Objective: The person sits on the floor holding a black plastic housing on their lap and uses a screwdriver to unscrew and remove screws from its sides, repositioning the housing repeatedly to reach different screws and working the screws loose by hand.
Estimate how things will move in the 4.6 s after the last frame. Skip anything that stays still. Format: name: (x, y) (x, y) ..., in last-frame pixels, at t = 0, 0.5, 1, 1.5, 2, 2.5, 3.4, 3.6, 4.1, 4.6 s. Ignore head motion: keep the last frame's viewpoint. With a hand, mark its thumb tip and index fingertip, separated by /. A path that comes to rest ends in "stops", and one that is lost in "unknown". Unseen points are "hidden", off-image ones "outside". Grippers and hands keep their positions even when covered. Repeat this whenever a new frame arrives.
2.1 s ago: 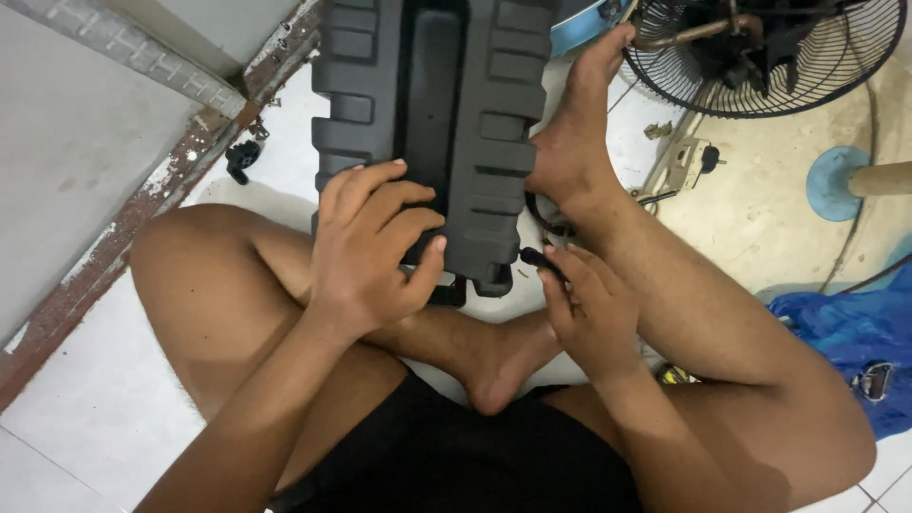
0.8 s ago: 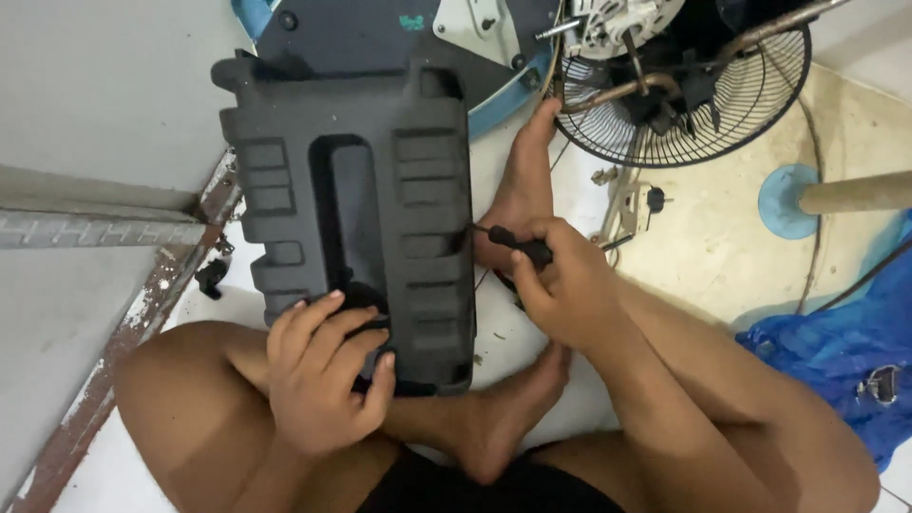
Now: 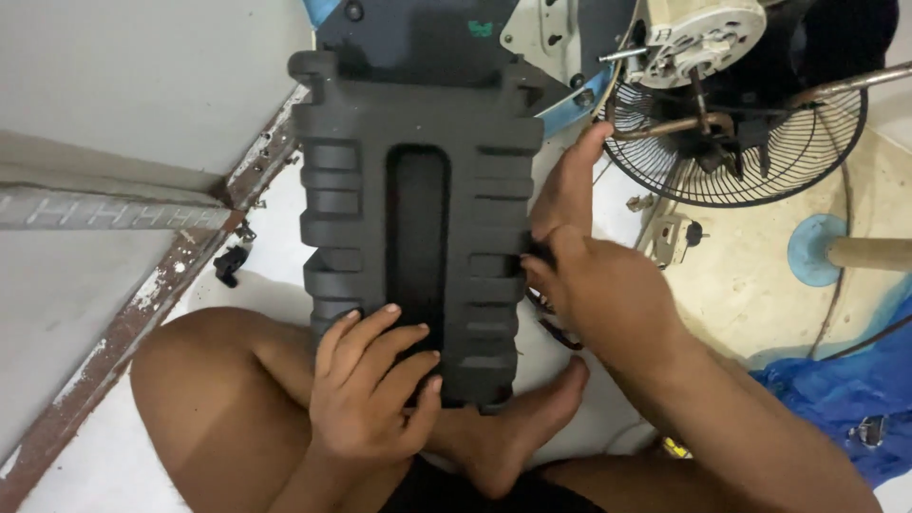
black plastic housing: (418, 235) (412, 246) (397, 260) (400, 266) (409, 243) (411, 229) (507, 291) (534, 329) (775, 495) outside
black-handled screwdriver: (539, 252) (542, 257) (549, 248) (558, 244) (612, 284) (577, 335) (583, 382) (590, 421) outside outside
left hand: (435, 377)/(435, 358) (436, 385)/(435, 362) (433, 394)/(432, 370) (434, 384)/(431, 364) (319, 285)/(265, 244) (291, 240)/(336, 245) (365, 281)/(377, 243) (389, 311)/(404, 262) (445, 449)/(530, 368) (471, 495)/(567, 372)
right hand: (534, 265)/(568, 251) (552, 289)/(543, 263) (538, 266)/(568, 252) (540, 243)/(567, 249) (659, 282)/(650, 292) (607, 263)/(592, 291) (554, 384)/(588, 345) (561, 416)/(589, 394) outside/(747, 505) outside

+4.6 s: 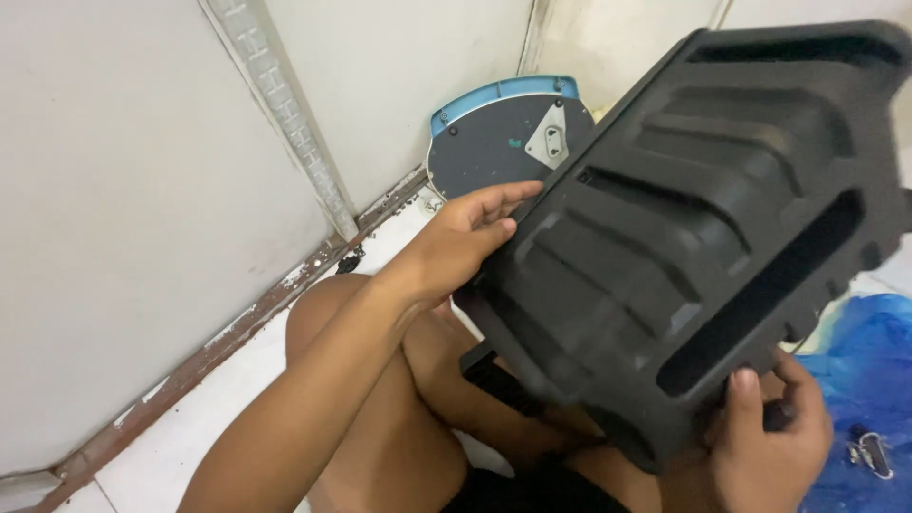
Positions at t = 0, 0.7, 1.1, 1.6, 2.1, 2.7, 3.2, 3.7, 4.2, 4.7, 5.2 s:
black plastic housing: (691, 242) (560, 284) (548, 269) (539, 254) (532, 260) (527, 254) stops
black-handled screwdriver: (772, 416) (594, 403) (586, 373) (575, 335) (576, 344) (580, 354) (590, 355) (629, 321) (639, 297) (632, 287) (646, 283)
left hand: (506, 230)/(536, 190) (468, 250)/(487, 237) (469, 234)/(487, 229) (451, 232)/(449, 248) (339, 211)/(345, 211) (341, 219)/(344, 214) (425, 230)/(414, 246) (435, 219)/(433, 232) (430, 175)/(433, 182) (569, 324)/(573, 312) (573, 345)/(602, 362)
right hand: (745, 378)/(767, 359) (577, 381)/(604, 377) (565, 351)/(591, 351) (551, 321)/(579, 320) (554, 330)/(579, 328) (563, 340)/(562, 347) (593, 319)/(594, 315) (656, 297)/(646, 295) (671, 267)/(657, 262) (660, 248)/(642, 222) (684, 257)/(669, 223)

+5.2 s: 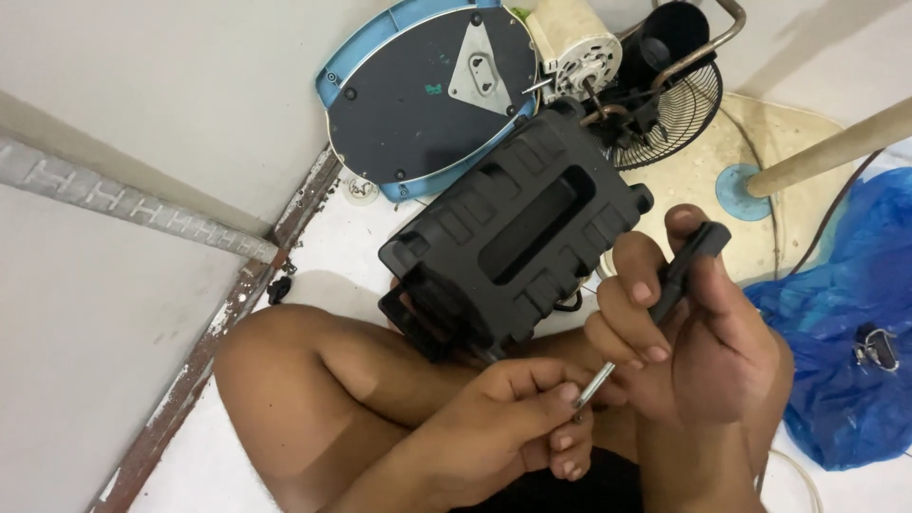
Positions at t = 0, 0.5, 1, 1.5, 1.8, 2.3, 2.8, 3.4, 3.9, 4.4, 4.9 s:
black-handled screwdriver: (658, 309) (656, 302) (645, 300) (700, 328) (694, 346) (651, 353) (501, 197) (416, 159) (419, 190) (414, 199) (406, 201)
small dark screw: (576, 415) (594, 411) (601, 398) (552, 378) (560, 388) (526, 364) (413, 222) hidden hidden hidden hidden
left hand: (575, 390)/(615, 403) (587, 407)/(602, 425) (591, 414)/(607, 416) (540, 392)/(554, 361) (547, 404)/(560, 374) (514, 379)/(529, 354) (409, 238)/(414, 203) (385, 216)/(396, 188) (378, 209)/(390, 201) (381, 219)/(399, 206) (382, 222)/(396, 205)
right hand: (708, 259)/(680, 218) (705, 247)/(682, 216) (693, 240)/(662, 220) (787, 298)/(754, 270) (786, 329)/(754, 299) (703, 339)/(684, 330) (505, 210)/(527, 170) (430, 164)/(421, 150) (422, 202)/(412, 189) (414, 215)/(403, 203) (404, 215)/(394, 208)

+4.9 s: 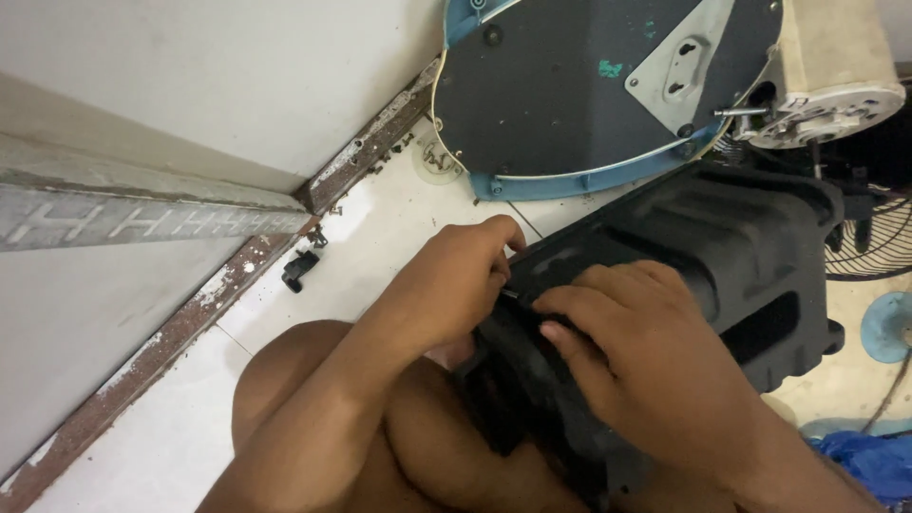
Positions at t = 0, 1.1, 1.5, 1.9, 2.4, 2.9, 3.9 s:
black-handled screwdriver: (563, 321) (546, 315) (546, 302) (547, 315) (547, 309) (544, 303) (547, 315)
left hand: (492, 280)/(517, 259) (474, 286)/(475, 299) (475, 288)/(480, 293) (478, 281)/(481, 291) (477, 290)/(484, 298) (472, 293)/(482, 300) (480, 308)/(488, 305)
right hand: (554, 341)/(540, 317) (571, 342)/(575, 328) (564, 334)/(575, 293) (542, 346)/(603, 331) (563, 330)/(566, 278) (569, 332)/(578, 315) (585, 355)/(588, 335)

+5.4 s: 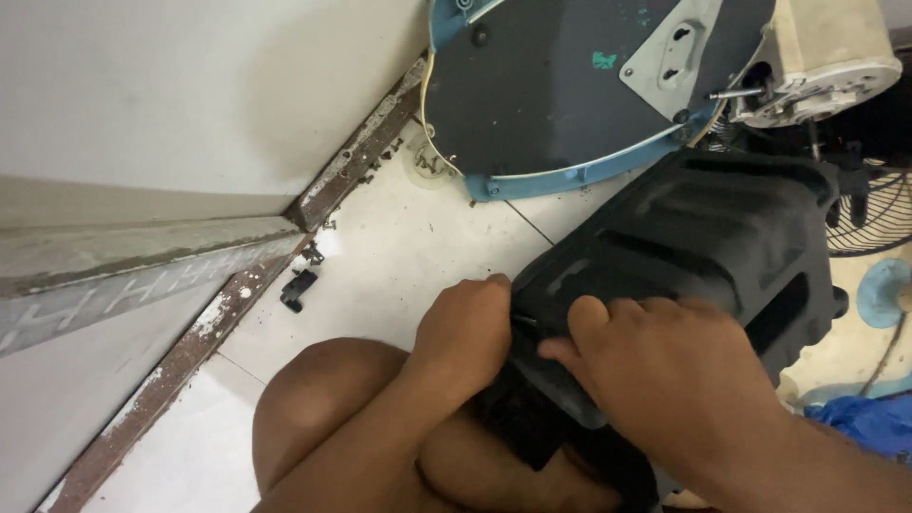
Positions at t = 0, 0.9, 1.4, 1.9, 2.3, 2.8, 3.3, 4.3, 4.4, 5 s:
black plastic housing: (663, 313) (665, 314) (652, 320) (649, 339) (649, 339) (649, 339) (649, 339) (625, 331) (614, 341) (592, 348)
black-handled screwdriver: (553, 329) (553, 331) (742, 278) (642, 373) (681, 439) (667, 499) (675, 493) outside outside outside
left hand: (485, 319)/(496, 318) (488, 317)/(493, 320) (482, 310)/(492, 323) (468, 268)/(469, 263) (355, 163)/(324, 145) (321, 151)/(313, 156) (470, 211)/(485, 191) (504, 260)/(515, 246) (491, 254)/(502, 245) (453, 268)/(452, 260)
right hand: (552, 349)/(616, 352) (553, 344)/(611, 351) (846, 288)/(777, 286) (729, 368)/(678, 369) (781, 421)/(719, 423) (762, 475)/(705, 467) (764, 465)/(710, 464) outside/(906, 426) outside outside

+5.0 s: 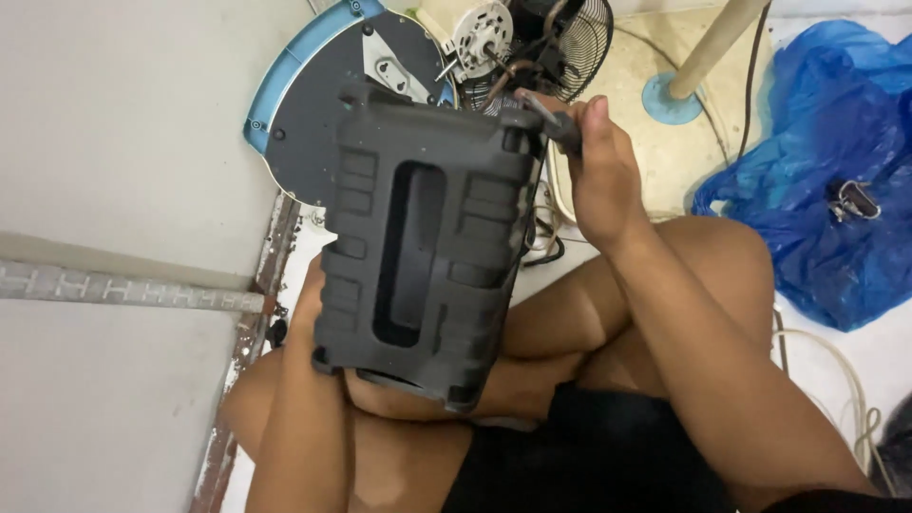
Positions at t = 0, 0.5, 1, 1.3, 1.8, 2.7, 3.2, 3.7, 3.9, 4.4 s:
black plastic housing: (425, 245) (444, 230) (437, 252) (422, 272) (456, 278) (537, 310) (506, 286) stops
black-handled screwdriver: (559, 125) (605, 112) (652, 143) (659, 215) (702, 255) (781, 214) (560, 97) (438, 134) (427, 141) (416, 152)
small dark screw: hidden hidden hidden hidden hidden (341, 248) (378, 166) (362, 167) (360, 168) (349, 176)
left hand: (334, 266)/(334, 263) (344, 302)/(344, 300) (340, 281)/(342, 277) (335, 272)/(338, 269) (333, 268)/(333, 262) (345, 262)/(341, 247) (367, 174)/(360, 159) (359, 179)/(338, 151) (360, 185)/(338, 154) (359, 191)/(332, 161)
right hand: (607, 101)/(550, 145) (649, 103)/(599, 149) (699, 100)/(629, 167) (705, 150)/(621, 222) (725, 210)/(640, 256) (819, 166)/(748, 215) (605, 92)/(612, 99) (447, 125)/(472, 107) (434, 138)/(461, 116) (421, 160)/(445, 128)

